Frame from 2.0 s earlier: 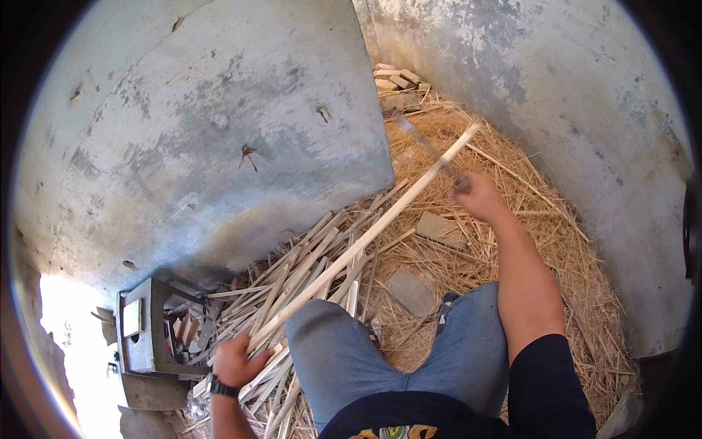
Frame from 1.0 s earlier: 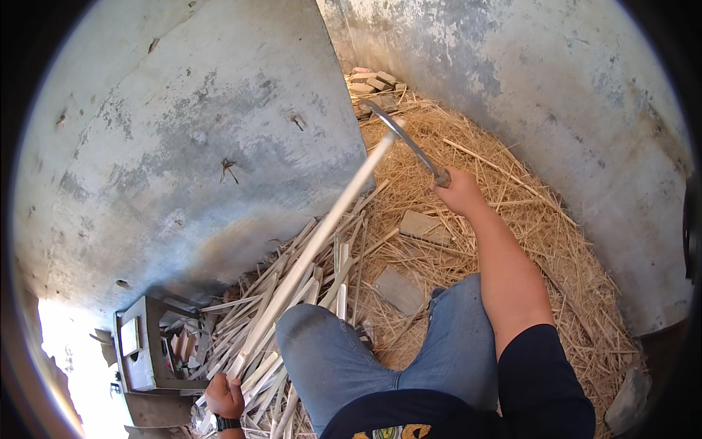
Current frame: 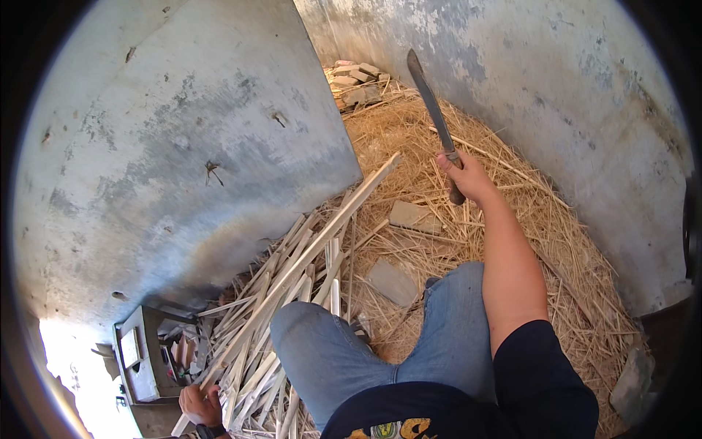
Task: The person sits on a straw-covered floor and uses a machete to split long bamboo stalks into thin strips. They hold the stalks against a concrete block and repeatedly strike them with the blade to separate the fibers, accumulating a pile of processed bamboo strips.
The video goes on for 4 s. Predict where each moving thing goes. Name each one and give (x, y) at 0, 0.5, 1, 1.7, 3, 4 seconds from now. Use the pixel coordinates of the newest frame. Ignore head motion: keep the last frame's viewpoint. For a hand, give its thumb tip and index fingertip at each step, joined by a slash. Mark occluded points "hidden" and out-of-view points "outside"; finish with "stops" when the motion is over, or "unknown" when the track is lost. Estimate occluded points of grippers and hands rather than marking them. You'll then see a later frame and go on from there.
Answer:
machete with wooden handle: (438, 121) (436, 128) (420, 136) (427, 130) (427, 130) (447, 116)
long bamboo strip: (293, 271) (297, 249) (306, 249) (308, 250) (317, 247) (304, 235)
left hand: (218, 386)/(198, 391) (214, 380)/(209, 383) (218, 380)/(214, 383) (222, 378)/(217, 382) (230, 375)/(224, 378) (233, 370)/(229, 376)

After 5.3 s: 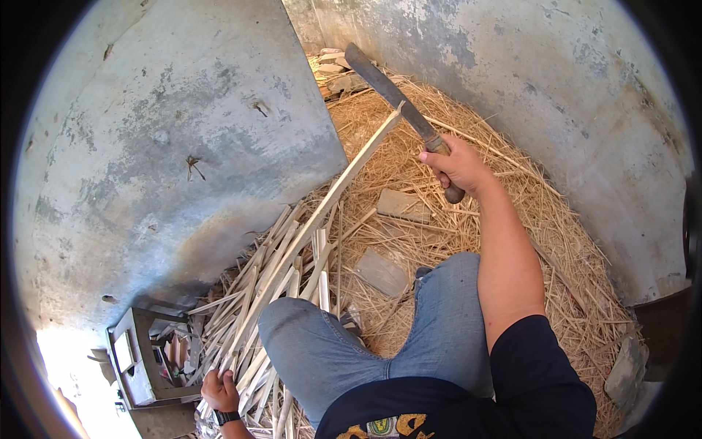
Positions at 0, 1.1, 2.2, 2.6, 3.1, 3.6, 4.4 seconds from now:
machete with wooden handle: (410, 114) (384, 139) (422, 114) (287, 159) (292, 169) (295, 142) (273, 190)
long bamboo strip: (302, 238) (302, 239) (273, 233) (229, 216) (201, 217) (211, 198) (230, 194)
left hand: (228, 371)/(221, 375) (231, 360)/(223, 364) (215, 290)/(196, 299) (241, 227)/(210, 218) unknown
right hand: (421, 156)/(428, 156) (405, 171)/(415, 168) (418, 154)/(426, 148) (310, 214)/(301, 196) (304, 225)/(306, 218) (320, 201)/(338, 186) (303, 250)/(312, 231)

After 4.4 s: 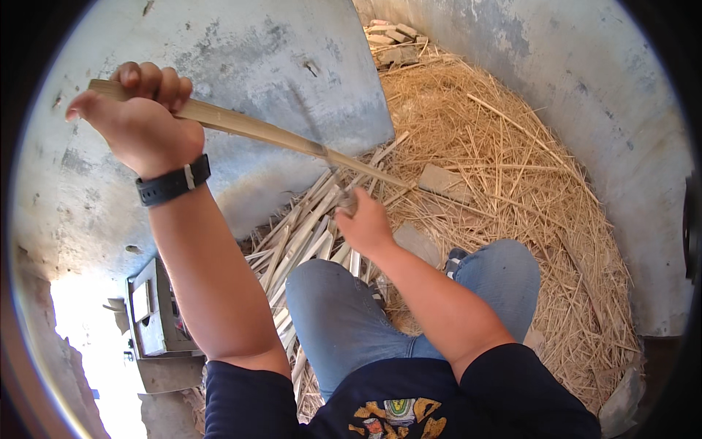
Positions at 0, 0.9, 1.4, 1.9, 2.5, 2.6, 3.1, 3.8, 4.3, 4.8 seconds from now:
machete with wooden handle: (321, 148) (377, 178) (384, 193) (368, 197) (395, 202) (402, 207) (360, 192) (378, 199) (401, 208) (377, 201)
long bamboo strip: (283, 138) (282, 152) (288, 164) (284, 167) (291, 163) (286, 170) (285, 177) (278, 181) (277, 186) (279, 192)
left hand: (61, 114)/(139, 80) (77, 160)/(118, 144) (89, 188)/(124, 170) (86, 190)/(120, 173) (84, 174)/(125, 159) (81, 184)/(121, 169) (85, 197)/(123, 183) (82, 204)/(122, 186) (89, 216)/(127, 193) (89, 234)/(125, 216)
right hand: (345, 212)/(356, 194) (379, 219)/(383, 209) (380, 223)/(386, 216) (362, 226)/(367, 221) (392, 236)/(400, 228) (393, 240)/(403, 235) (365, 226)/(370, 220) (378, 235)/(385, 228) (389, 243)/(395, 242) (383, 242)/(392, 237)

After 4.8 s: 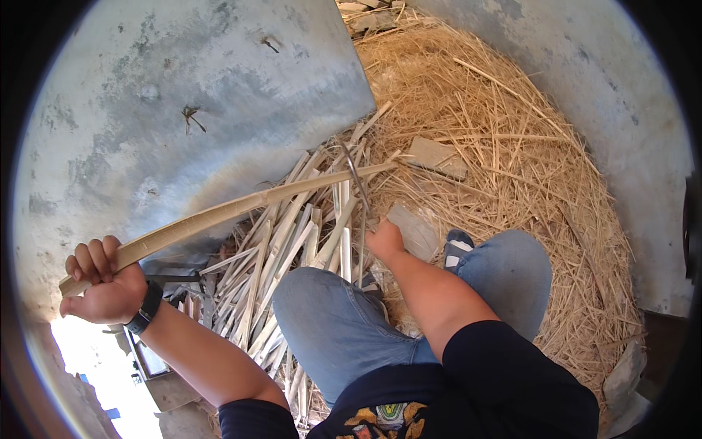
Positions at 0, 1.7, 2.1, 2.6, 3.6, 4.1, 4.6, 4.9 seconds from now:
machete with wooden handle: (360, 185) (395, 166) (407, 175) (408, 177) (273, 146) (277, 153) (290, 158) (353, 161)
long bamboo strip: (244, 203) (257, 134) (260, 136) (258, 139) (248, 147) (251, 150) (260, 151) (259, 151)
right hand: (372, 231)/(381, 224) (392, 201)/(399, 197) (399, 203)/(407, 202) (396, 207)/(407, 204) (316, 215)/(324, 194) (320, 215)/(327, 201) (324, 215)/(330, 201) (348, 206)/(359, 195)

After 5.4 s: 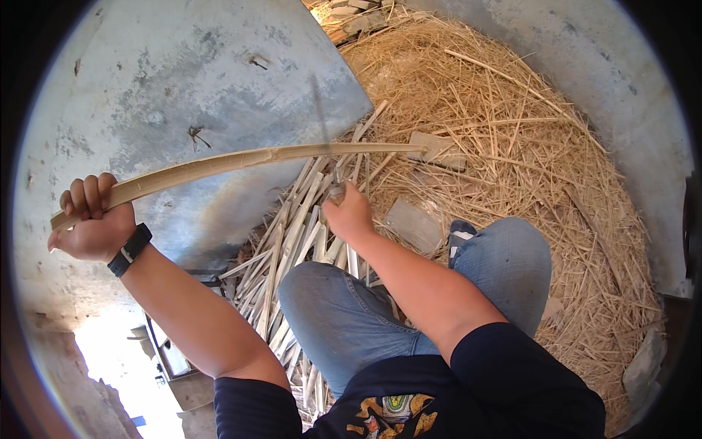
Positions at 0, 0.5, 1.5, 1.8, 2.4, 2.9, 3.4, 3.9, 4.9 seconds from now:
machete with wooden handle: (327, 146) (342, 154) (339, 147) (374, 156) (387, 155) (362, 127) (360, 155) (310, 139) (257, 44)
long bamboo strip: (252, 157) (254, 161) (259, 153) (258, 149) (258, 148) (251, 150) (247, 157) (230, 162) (162, 146)
left hand: (45, 246)/(74, 213) (48, 250)/(75, 226) (43, 243)/(67, 226) (44, 232)/(68, 215) (50, 232)/(73, 209) (42, 262)/(72, 209) (45, 228)/(79, 208) (34, 230)/(69, 205) (33, 255)/(39, 167)
right hand: (327, 203)/(334, 194) (347, 199)/(355, 189) (348, 187)/(355, 174) (366, 185)/(373, 178) (371, 187)/(374, 187) (363, 170)/(376, 165) (348, 196)/(356, 189) (329, 197)/(337, 188) (283, 141)/(300, 120)

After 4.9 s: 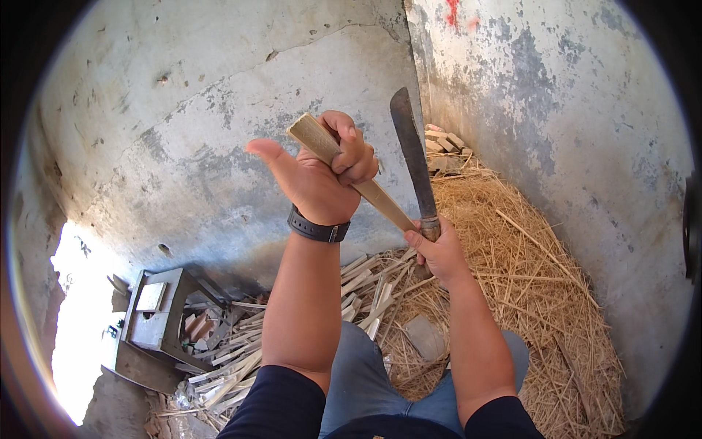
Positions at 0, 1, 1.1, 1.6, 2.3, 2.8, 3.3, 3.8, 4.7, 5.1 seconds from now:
machete with wooden handle: (418, 170) (519, 172) (517, 177) (501, 223) (498, 245) (431, 254) (442, 259) (435, 263) (431, 269) (434, 277)
long bamboo strip: (373, 193) (458, 193) (457, 197) (391, 226) (416, 204) (401, 203) (417, 211) (421, 213) (404, 214) (396, 216)
left hand: (239, 146)/(346, 137) (317, 288)/(342, 304) (319, 281)/(351, 292) (226, 243)/(241, 223) (365, 143)/(403, 166) (337, 127)/(370, 155) (357, 135)/(374, 160) (361, 121)/(376, 150) (330, 129)/(356, 157) (315, 137)/(347, 162)
right hand: (406, 232)/(415, 225) (527, 152)/(514, 152) (525, 158)/(512, 157) (496, 212)/(487, 215) (488, 246)/(486, 253) (422, 291)/(432, 284) (433, 292)/(442, 285) (428, 299)/(439, 293) (426, 311)/(437, 306) (430, 316)/(440, 312)

